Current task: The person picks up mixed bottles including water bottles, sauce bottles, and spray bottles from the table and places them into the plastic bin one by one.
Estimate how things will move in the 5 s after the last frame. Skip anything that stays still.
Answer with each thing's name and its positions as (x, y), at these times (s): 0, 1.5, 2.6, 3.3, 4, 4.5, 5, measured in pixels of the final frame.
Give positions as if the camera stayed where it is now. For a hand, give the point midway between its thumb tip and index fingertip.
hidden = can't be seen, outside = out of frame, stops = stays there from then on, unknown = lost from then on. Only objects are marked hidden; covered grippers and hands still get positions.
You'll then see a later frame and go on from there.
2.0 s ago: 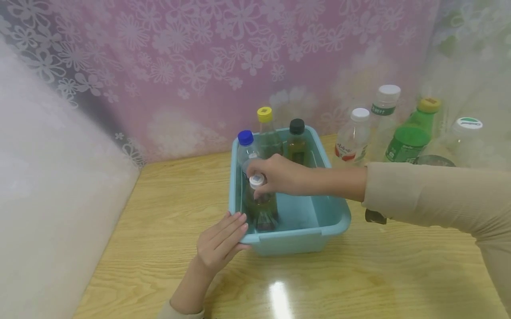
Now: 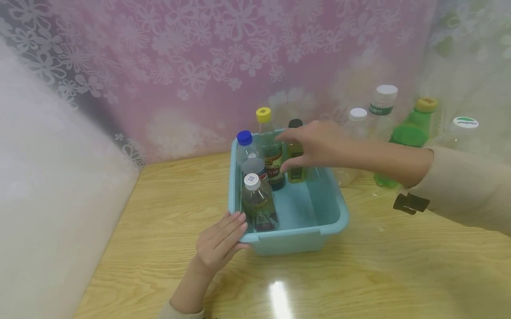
clear water bottle with red-white label: (350, 133) (350, 133) (347, 150) (363, 147) (380, 127) (361, 136) (341, 147)
right hand: (286, 156) (345, 109) (351, 118) (374, 107) (410, 80) unknown

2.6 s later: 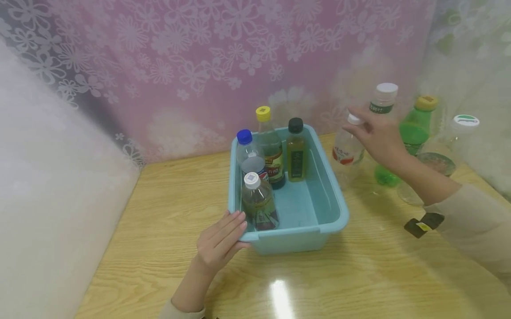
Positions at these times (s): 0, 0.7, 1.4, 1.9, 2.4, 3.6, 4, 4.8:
clear water bottle with red-white label: (347, 149) (362, 145) (379, 125) (360, 135) (339, 145) (272, 200) (261, 208) (258, 216)
right hand: (351, 117) (374, 105) (409, 78) unknown

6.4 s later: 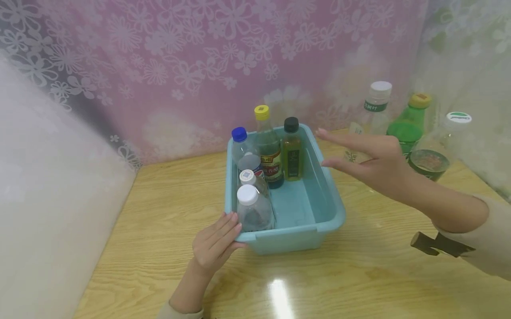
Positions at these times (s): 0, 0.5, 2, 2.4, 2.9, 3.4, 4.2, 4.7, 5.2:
clear water bottle with dark green label: (430, 159) (430, 159) (430, 159) (428, 160) (427, 164) (425, 164) (407, 159) (390, 143) (361, 126)
right hand: (328, 152) (367, 136) (452, 105) (450, 116) (447, 121) (445, 117) (433, 113) (439, 96) (427, 90)

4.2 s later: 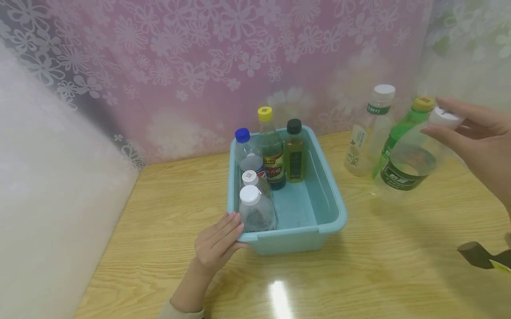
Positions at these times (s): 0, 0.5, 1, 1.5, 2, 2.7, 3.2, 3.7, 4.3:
clear water bottle with dark green label: (410, 160) (392, 144) (365, 125) (326, 136) (315, 136) (303, 144) (299, 155) (296, 165) (297, 164)
right hand: (436, 116) (442, 99) (430, 93) (371, 101) (338, 104) (311, 112) (302, 126) (297, 138) (300, 136)

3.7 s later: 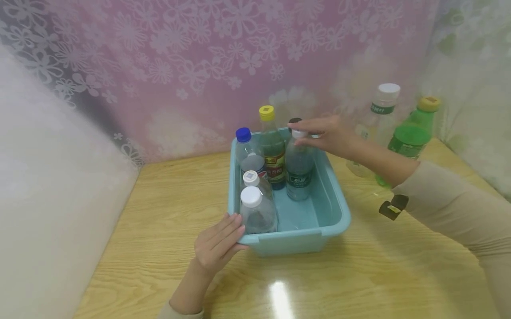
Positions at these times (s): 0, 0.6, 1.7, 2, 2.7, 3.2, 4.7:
green soda bottle with yellow cap: (408, 142) (408, 142) (408, 142) (408, 142) (408, 142) (409, 145) (404, 154)
right hand: (300, 138) (303, 135) (365, 103) (395, 93) (414, 94) (415, 102) (413, 115)

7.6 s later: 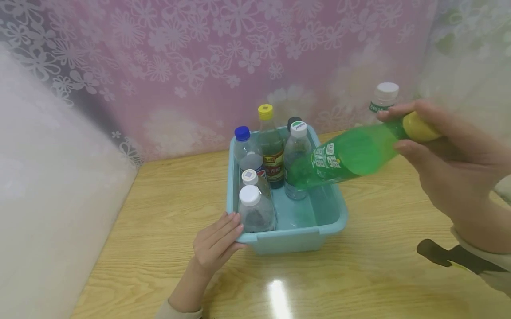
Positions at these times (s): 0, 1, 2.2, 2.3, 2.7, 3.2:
green soda bottle with yellow cap: (355, 153) (294, 161) (278, 167) (277, 168) (276, 170) (280, 161)
right hand: (409, 134) (303, 149) (272, 140) (271, 140) (268, 143) (276, 131)

